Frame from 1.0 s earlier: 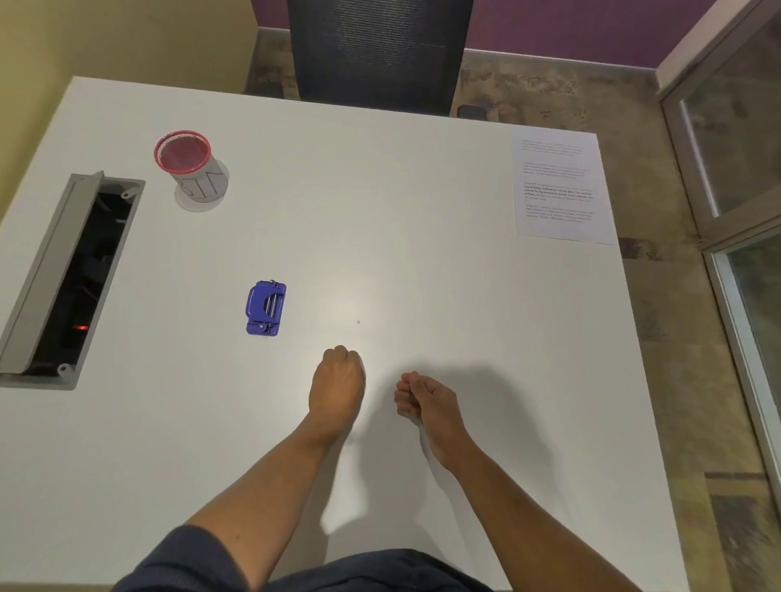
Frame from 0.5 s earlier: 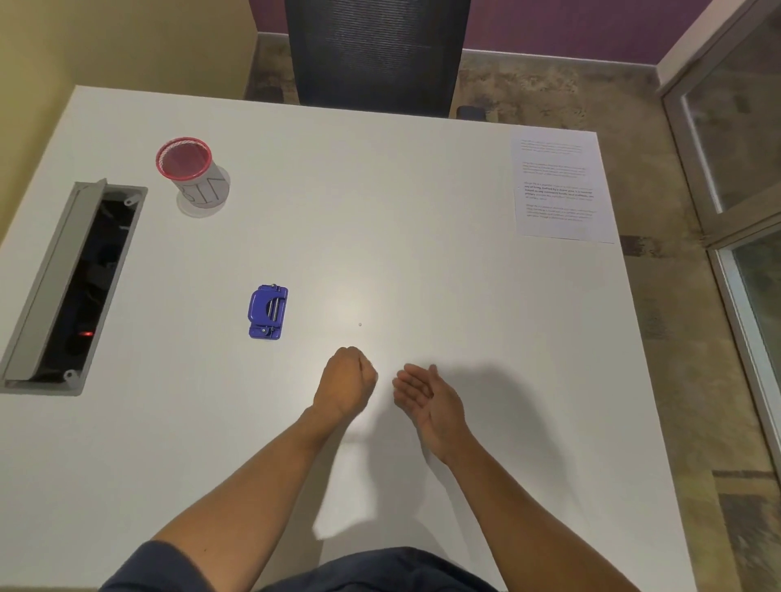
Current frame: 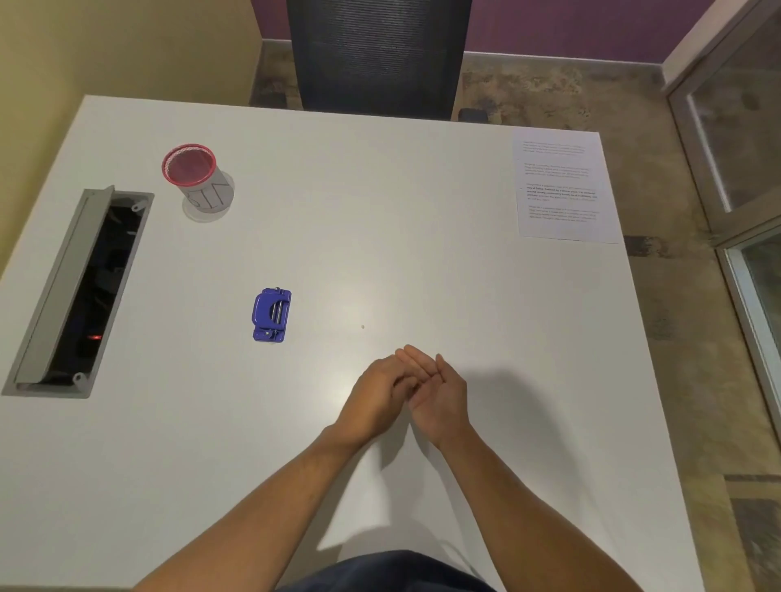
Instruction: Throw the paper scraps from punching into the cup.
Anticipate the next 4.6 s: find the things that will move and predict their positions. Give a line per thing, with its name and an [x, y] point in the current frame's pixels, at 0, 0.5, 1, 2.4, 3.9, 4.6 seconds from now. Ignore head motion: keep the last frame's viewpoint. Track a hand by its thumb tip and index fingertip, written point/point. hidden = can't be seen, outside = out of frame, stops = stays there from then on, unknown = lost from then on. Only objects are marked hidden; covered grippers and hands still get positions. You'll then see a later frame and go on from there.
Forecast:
blue hole punch: [271, 315] [271, 315] [271, 315] [271, 315] [242, 291] [207, 259]
small white paper scraps: hidden [418, 366] [421, 369] [409, 366] [269, 225] [193, 144]
left hand: [410, 379]/[431, 380] [380, 343]/[385, 342] [361, 325]/[356, 337] [394, 350]/[402, 357] [232, 294]/[232, 282] [194, 257]/[197, 251]
right hand: [432, 359]/[403, 352] [434, 352]/[407, 350] [437, 352]/[410, 351] [423, 347]/[397, 344] [280, 208]/[256, 210] [182, 120]/[182, 128]

